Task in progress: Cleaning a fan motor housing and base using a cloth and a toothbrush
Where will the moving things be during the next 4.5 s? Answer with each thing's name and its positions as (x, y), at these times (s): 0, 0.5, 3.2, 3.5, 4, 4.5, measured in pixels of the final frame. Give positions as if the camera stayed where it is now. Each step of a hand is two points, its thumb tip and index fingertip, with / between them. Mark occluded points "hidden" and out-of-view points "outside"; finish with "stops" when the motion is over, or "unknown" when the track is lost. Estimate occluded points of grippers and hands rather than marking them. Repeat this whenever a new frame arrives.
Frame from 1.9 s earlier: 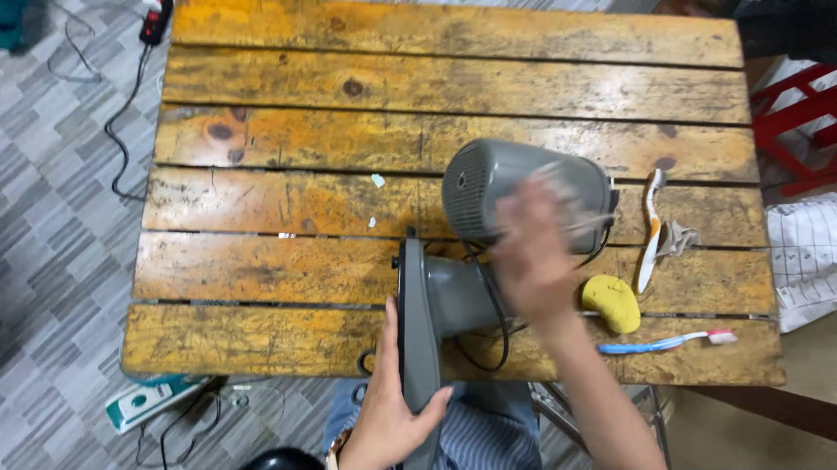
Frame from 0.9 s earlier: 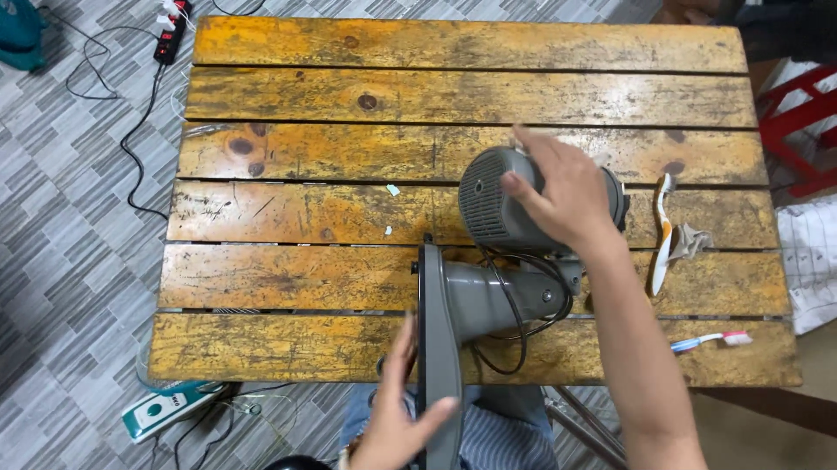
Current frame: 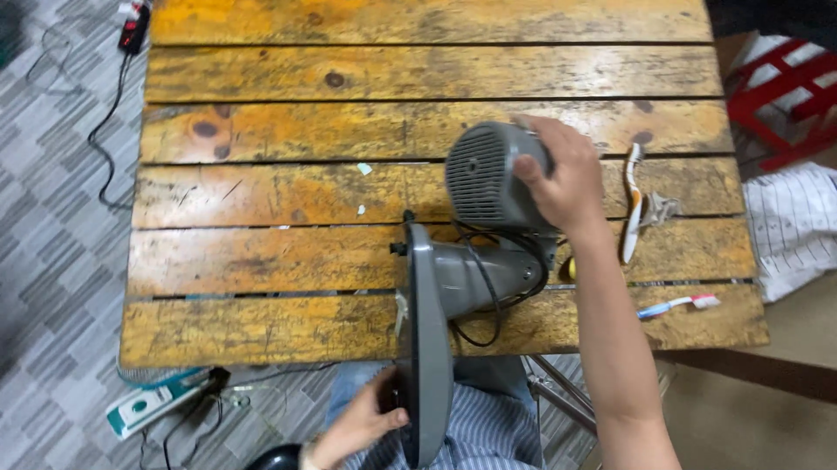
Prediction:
gray fan body with motor and base: (494, 248) (501, 241) (494, 236) (494, 236) (489, 245) (432, 240)
beige cleaning cloth: hidden (540, 142) (474, 384) (544, 350) (546, 306) (517, 311)
black power cord with plug: (497, 287) (497, 287) (497, 287) (497, 287) (497, 287) (450, 246)
left hand: (403, 413)/(395, 366) (503, 341)/(468, 264) outside (442, 464)/(465, 437) (450, 388)/(436, 324) (356, 385)/(342, 308)
right hand: (523, 161)/(511, 120) (540, 160)/(528, 125) (482, 371)/(466, 369) (559, 331)/(545, 321) (559, 249)/(557, 254) (503, 275)/(502, 258)

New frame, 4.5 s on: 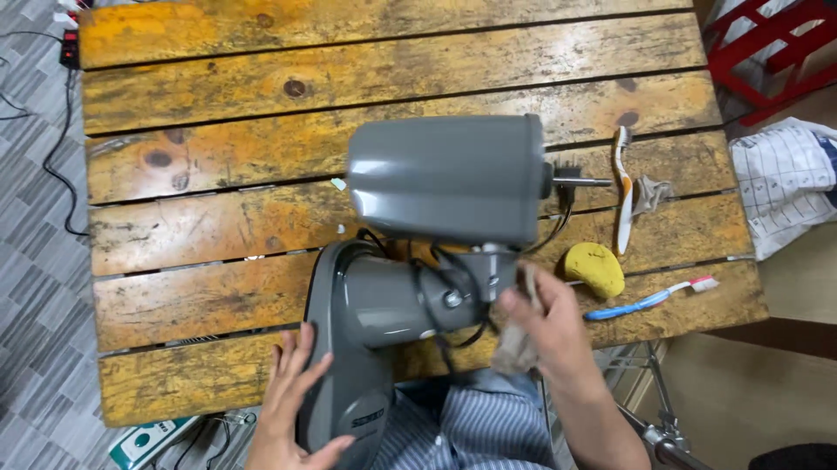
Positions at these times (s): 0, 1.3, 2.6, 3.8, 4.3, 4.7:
gray fan body with motor and base: (418, 261) (288, 253) (305, 241) (284, 260) (288, 267) (286, 268)
beige cleaning cloth: (517, 333) (473, 293) (442, 316) (532, 373) (491, 344) (495, 345)
black power cord with plug: (438, 294) (359, 275) (378, 266) stops
left hand: (354, 433)/(329, 350) (437, 371)/(380, 321) (392, 333)/(311, 270) (381, 335)/(327, 280) (391, 333)/(357, 291) (389, 332)/(356, 292)
right hand: (499, 298)/(495, 272) (445, 302)/(440, 251) (416, 413)/(409, 327) (525, 365)/(523, 351) (453, 372)/(470, 307) (460, 364)/(464, 302)

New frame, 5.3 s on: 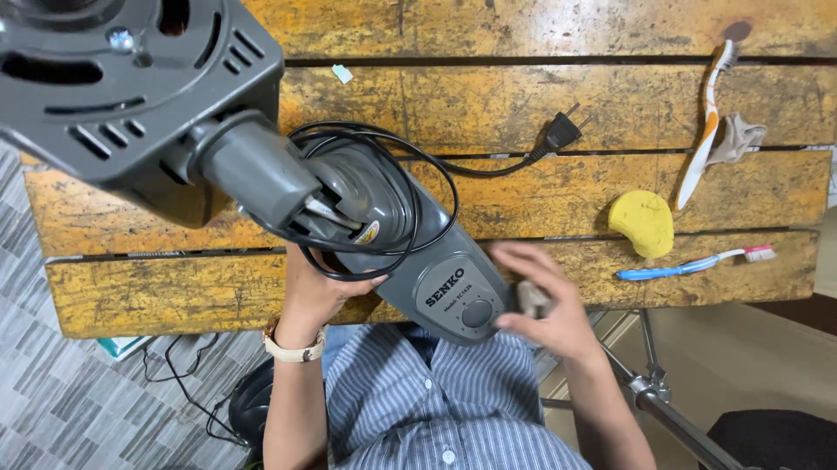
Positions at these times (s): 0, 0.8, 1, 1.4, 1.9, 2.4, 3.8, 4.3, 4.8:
gray fan body with motor and base: (262, 170) (276, 162) (285, 159) (310, 160) (327, 159) (329, 156) (310, 157) (298, 152) (297, 153)
beige cleaning cloth: (534, 300) (533, 289) (494, 284) (422, 286) (465, 289) (373, 344) (455, 284) (457, 280) (462, 277)
black power cord with plug: (386, 198) (386, 198) (386, 198) (386, 198) (386, 198) (386, 198) (330, 240) (364, 232) (305, 259)
left hand: (390, 277)/(349, 213) (386, 279)/(313, 201) (389, 275)/(313, 193) (391, 272)/(297, 182) (387, 279)/(293, 184) (382, 269)/(294, 183) (325, 375)/(307, 358) (274, 197)/(270, 166) (230, 369)/(253, 376)
right hand: (490, 314)/(500, 249) (520, 286)/(534, 247) (486, 297)/(487, 285) (401, 297)/(407, 253) (467, 286)/(462, 291) (337, 325)/(335, 279) (408, 293)/(441, 235) (410, 289)/(441, 231) (414, 287)/(445, 232)

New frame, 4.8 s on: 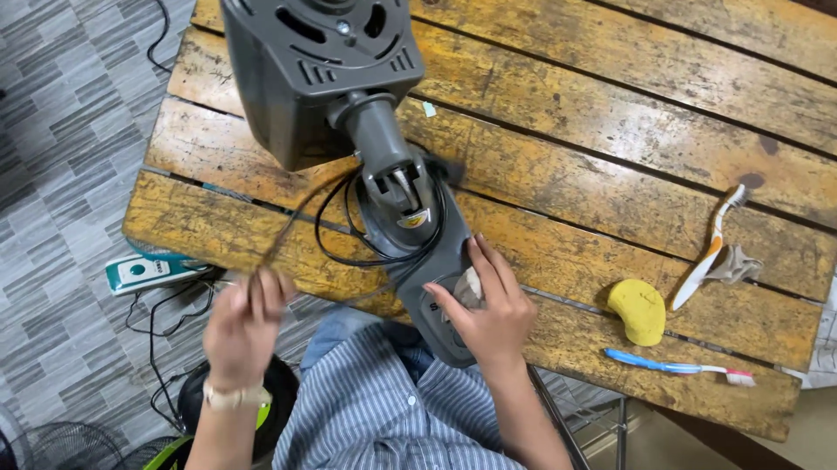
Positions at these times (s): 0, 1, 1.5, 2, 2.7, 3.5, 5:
black power cord with plug: (353, 222) (374, 261) (390, 254) (404, 262) (402, 260) (314, 299) (369, 227)
left hand: (255, 290)/(268, 306) (411, 421)/(385, 410) (463, 278)/(463, 267) (332, 170)/(324, 176) (339, 158)/(330, 145) outside (347, 211)/(341, 180)
right hand: (426, 283)/(468, 244) (475, 275)/(467, 244) (460, 284)/(473, 261) (441, 275)/(460, 249) (438, 274)/(456, 242) (439, 274)/(459, 246) (457, 271)/(458, 250)

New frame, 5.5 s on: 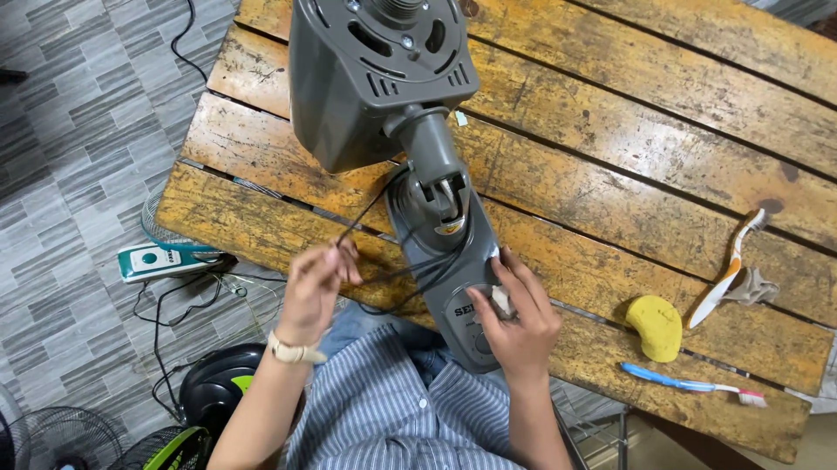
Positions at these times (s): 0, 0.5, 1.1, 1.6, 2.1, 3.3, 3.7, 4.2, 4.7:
beige cleaning cloth: (501, 302) (503, 302) (490, 313) (475, 333) (476, 334) hidden hidden (520, 323) (516, 329)
black power cord with plug: (386, 255) (396, 271) (400, 249) (408, 252) (395, 253) (585, 164) (701, 54) (608, 138) (583, 137)
left hand: (334, 252)/(344, 278) (396, 340)/(385, 309) (309, 352)/(317, 354) (316, 319)/(317, 319) (246, 275)/(260, 277) (581, 249)/(580, 313) (554, 275)/(569, 246) (388, 174)/(414, 159) (362, 231)/(370, 195)
right hand: (471, 284)/(493, 259) (474, 286)/(495, 262) (466, 296)/(488, 272) (455, 310)/(464, 295) (457, 312)/(463, 295) (450, 384)/(456, 349) (518, 324)/(485, 324) (522, 280)/(481, 279) (523, 266)/(504, 247)

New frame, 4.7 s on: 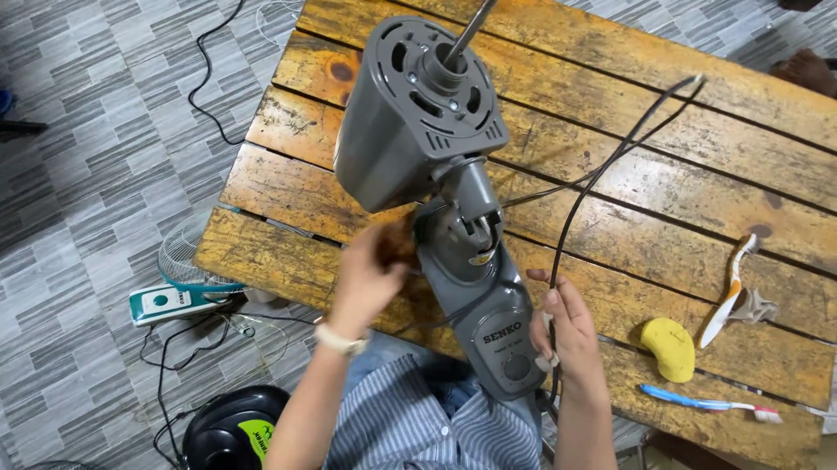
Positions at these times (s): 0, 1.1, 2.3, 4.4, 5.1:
gray fan body with motor and base: (464, 193) (466, 190) (456, 190) (457, 205) (434, 211)
beige cleaning cloth: (547, 352) (522, 330) (515, 344) (829, 166) (588, 260)
black power cord with plug: (595, 176) (346, 391) (418, 329) (628, 194) (683, 166)
left hand: (394, 266)/(401, 232) (333, 384)/(354, 395) outside (513, 225)/(516, 215) (498, 238)/(499, 235)
right hand: (548, 293)/(529, 276) (499, 322)/(513, 288) (510, 316)/(509, 293) outside (603, 264)/(599, 245)

